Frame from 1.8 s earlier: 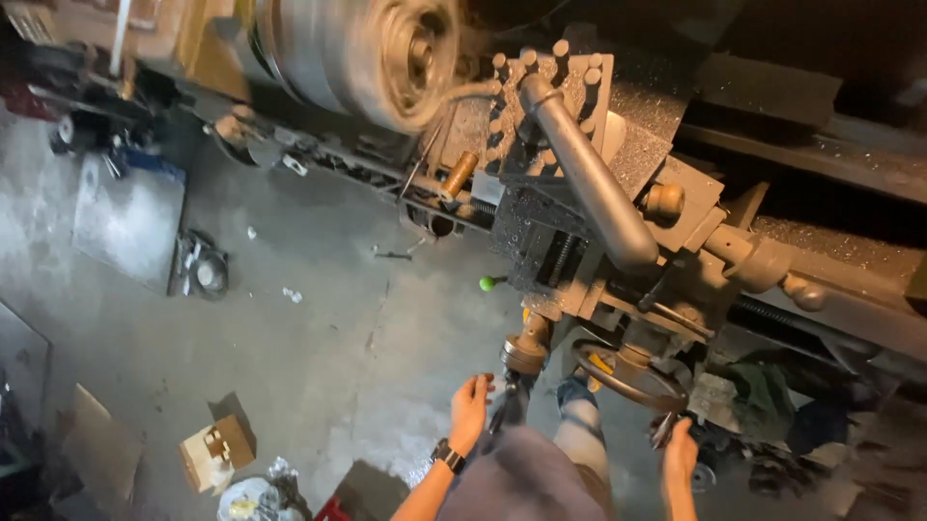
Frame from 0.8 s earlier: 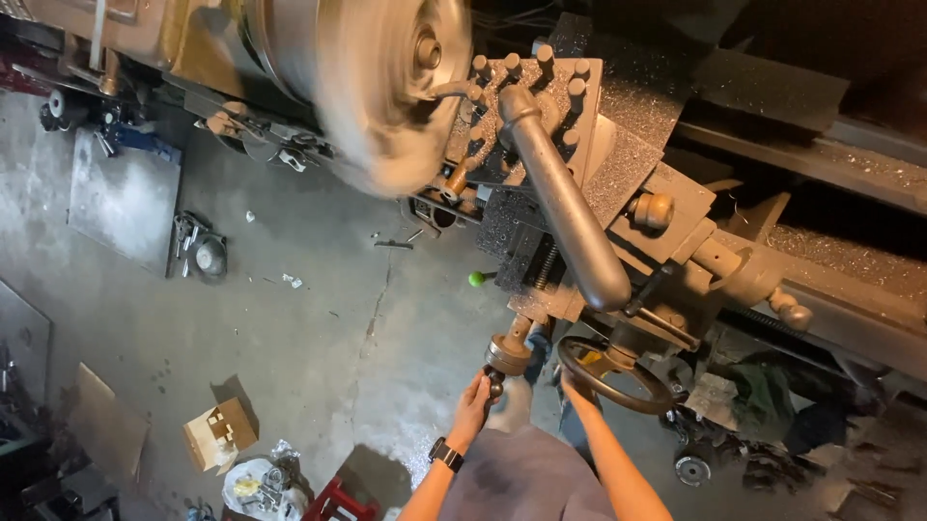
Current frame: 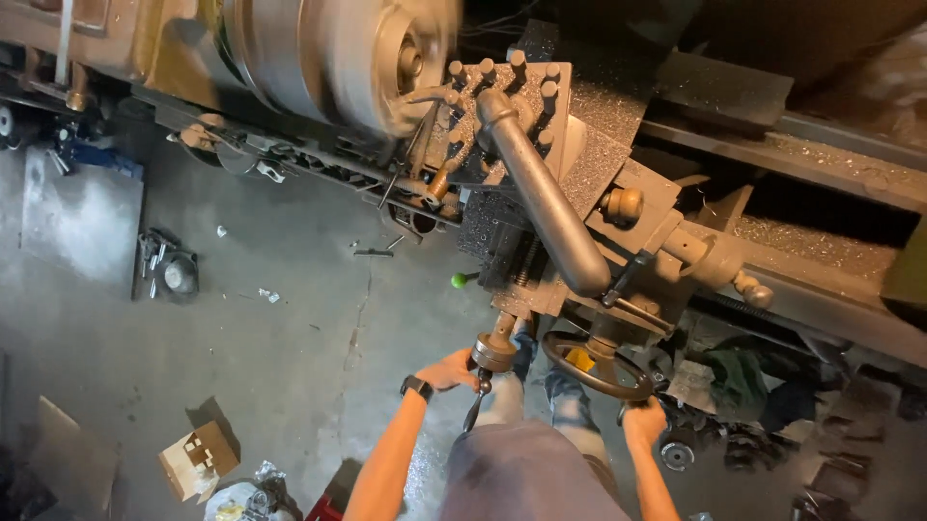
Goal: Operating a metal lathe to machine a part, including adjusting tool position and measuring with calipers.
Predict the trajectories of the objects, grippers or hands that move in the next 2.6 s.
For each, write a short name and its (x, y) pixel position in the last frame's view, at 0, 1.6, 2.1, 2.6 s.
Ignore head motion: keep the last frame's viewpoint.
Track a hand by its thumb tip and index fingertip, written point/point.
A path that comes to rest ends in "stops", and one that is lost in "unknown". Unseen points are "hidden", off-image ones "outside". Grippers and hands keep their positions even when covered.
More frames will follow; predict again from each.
lathe carriage with tool post: (507, 122) hidden (583, 107) (540, 105)
left hand: (479, 387)/(496, 365) (484, 358)/(501, 376) (494, 363)/(512, 367) (511, 365)/(505, 354)

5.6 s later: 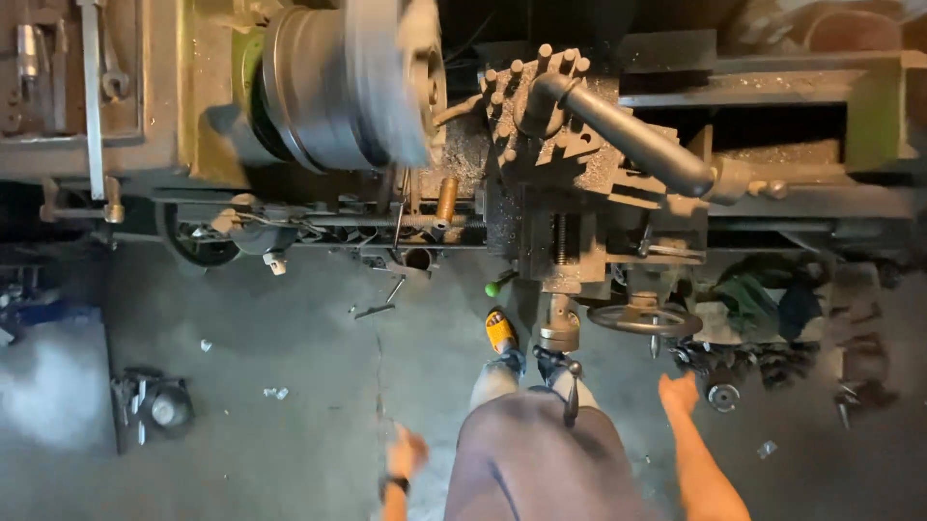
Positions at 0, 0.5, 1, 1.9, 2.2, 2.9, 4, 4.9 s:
brass cylinder: (446, 200) (446, 200) (446, 200) (446, 200) (446, 200) (443, 248) (579, 356) (566, 327)
spoked carriage handwheel: (645, 318) (647, 319) (659, 321) (692, 321) stops
lathe carriage with tool post: (547, 119) (518, 122) (560, 115) (620, 115) stops
left hand: (419, 433)/(397, 407) (417, 439)/(424, 442) (443, 445)/(449, 456) (448, 417)/(450, 418) (427, 294)/(421, 301) (442, 261)/(439, 273) (266, 24)/(258, 47) (278, 13)/(285, 36)
right hand: (664, 377)/(682, 376) (587, 344)/(596, 347) (602, 343)/(614, 348) (662, 365)/(660, 368) (807, 413)/(807, 413) (508, 298)/(504, 296) (562, 341)/(573, 338) (548, 311)/(559, 307)

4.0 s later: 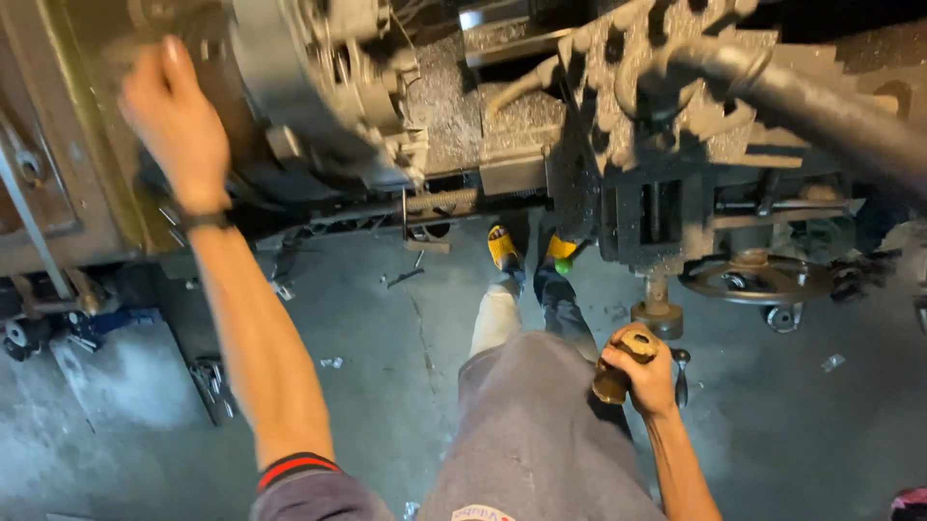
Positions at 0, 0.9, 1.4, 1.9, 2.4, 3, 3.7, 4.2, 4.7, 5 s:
brass cylinder: (623, 363) (605, 330) (598, 318) (578, 301) (584, 320) (583, 326) (564, 312) (596, 325) (563, 163) (359, 35)
round steel lathe chuck: (246, 116) (254, 102) (247, 103) (253, 97) (256, 107) (235, 94) (252, 98) (214, 101) (344, 101) (330, 117)
aluminium engine casing: (340, 87) (378, 97) (376, 95) (377, 115) (377, 118) (367, 108) (365, 103) (380, 132) stops
left hand: (171, 49)/(172, 83) (176, 39)/(199, 62) (206, 156)/(193, 130) (177, 28)/(191, 70) (195, 5)/(172, 56) (186, 92)/(159, 72) (167, 40)/(189, 48) (124, 71)/(120, 54) (340, 182)/(317, 157) (308, 150)/(302, 132)
right hand: (602, 352)/(614, 347) (583, 317)/(595, 310) (568, 308)/(581, 299) (546, 291)/(559, 280) (555, 308)/(566, 303) (549, 315)/(559, 311) (532, 304)/(544, 293) (550, 322)/(565, 320) (100, 220)/(125, 243) (8, 106)/(7, 88)

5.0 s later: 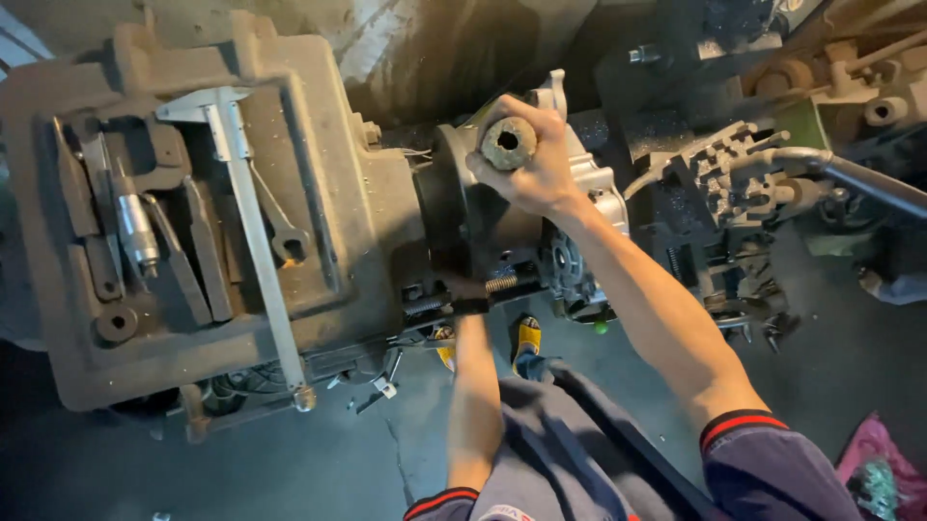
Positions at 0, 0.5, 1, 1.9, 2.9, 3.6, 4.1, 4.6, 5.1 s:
brass cylinder: (508, 146) (510, 154) (524, 344) (493, 267) stops
round steel lathe chuck: (482, 203) (470, 209) (499, 218) stops
left hand: (450, 233)/(431, 221) (433, 232)/(437, 226) (474, 315)/(479, 300) (492, 323)/(480, 321) (409, 385)/(422, 382) (624, 406)/(639, 411) (717, 396)/(704, 390) stops
right hand: (474, 157)/(488, 144) (459, 168)/(468, 153) (497, 326)/(507, 328) (663, 326)/(647, 321) unknown

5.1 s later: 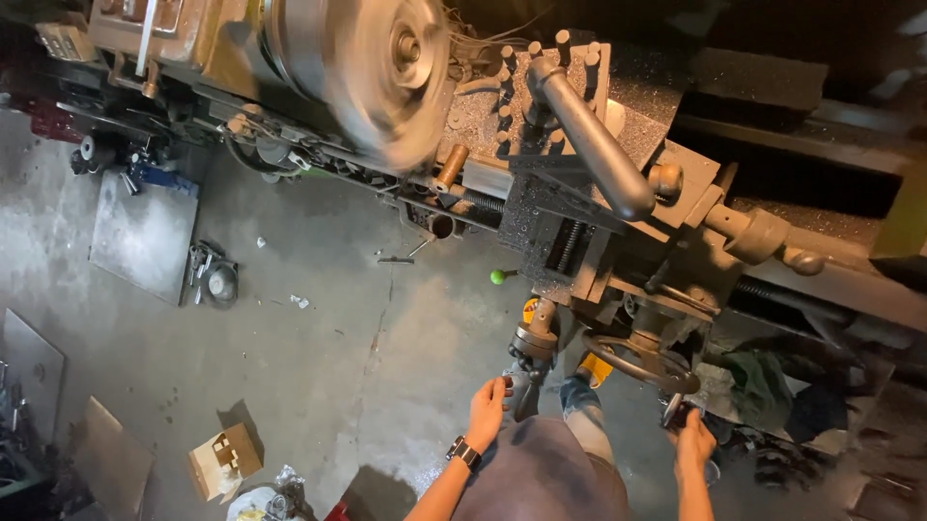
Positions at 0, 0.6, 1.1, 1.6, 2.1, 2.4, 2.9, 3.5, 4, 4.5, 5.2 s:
spoked carriage handwheel: (642, 362) (638, 359) (634, 366) (624, 358) (614, 357) (612, 354) (612, 353) (609, 348) (600, 338) (599, 349) (597, 348)
cross-slide crank handle: (527, 366) (527, 366) (527, 366) (527, 366) (527, 366) (495, 355) (496, 359) (494, 357) (487, 347) stops
lathe carriage with tool post: (553, 101) (550, 98) (549, 106) (524, 105) (509, 112) (508, 110) (507, 109) (505, 96) (500, 96) stops
steel socket wrench: (660, 271) (660, 271) (660, 271) (660, 271) (660, 271) (660, 271) (660, 271) (660, 271) (660, 271) (644, 255) (622, 235)
left hand: (500, 381)/(513, 382) (491, 376)/(504, 380) (472, 365)/(485, 369) (474, 355)/(487, 358) (470, 351)/(485, 356) (475, 350)/(487, 355) (482, 353)/(492, 359) (482, 349)/(494, 356) (492, 356)/(477, 343) (494, 357)/(472, 322) (492, 354)/(475, 336)
right hand: (695, 410)/(681, 413) (621, 395)/(602, 404) (669, 399)/(667, 393) (649, 385)/(643, 385) (583, 348)/(576, 350) (632, 380)/(635, 369) (628, 369)/(638, 373) (646, 389)/(630, 400) (547, 337)/(536, 355) (574, 353)/(586, 356) (596, 274)/(602, 264)

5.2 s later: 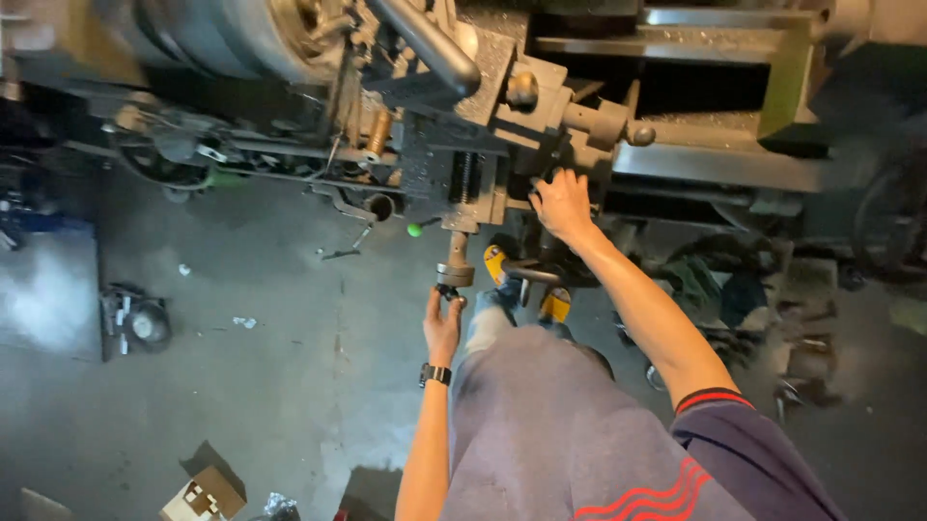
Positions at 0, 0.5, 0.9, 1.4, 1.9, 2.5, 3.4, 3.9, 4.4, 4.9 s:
cross-slide crank handle: (449, 294) (444, 279) (452, 272) (453, 264) (450, 264) (445, 283) (436, 275) (440, 278) (445, 279) (431, 255)
steel socket wrench: (550, 162) (658, 254) (634, 64) (575, 27) (713, 140) (532, 181) (532, 182) (532, 182) (532, 182) hidden
left hand: (456, 299)/(436, 288) (465, 302)/(438, 277) (458, 303)/(443, 280) (461, 296)/(446, 277) (461, 302)/(449, 274) (463, 304)/(449, 283) (452, 295)/(454, 279) (471, 304)/(455, 312) (468, 296)/(433, 292) (454, 263)/(466, 270)
right hand: (535, 198)/(538, 187) (654, 250)/(662, 241) (650, 66)/(655, 44) (592, 11)/outside (695, 144)/(698, 146) (535, 194)/(534, 182) (592, 275)/(602, 284) (587, 262)/(601, 276) (574, 269)/(603, 275) (584, 273)/(605, 278)

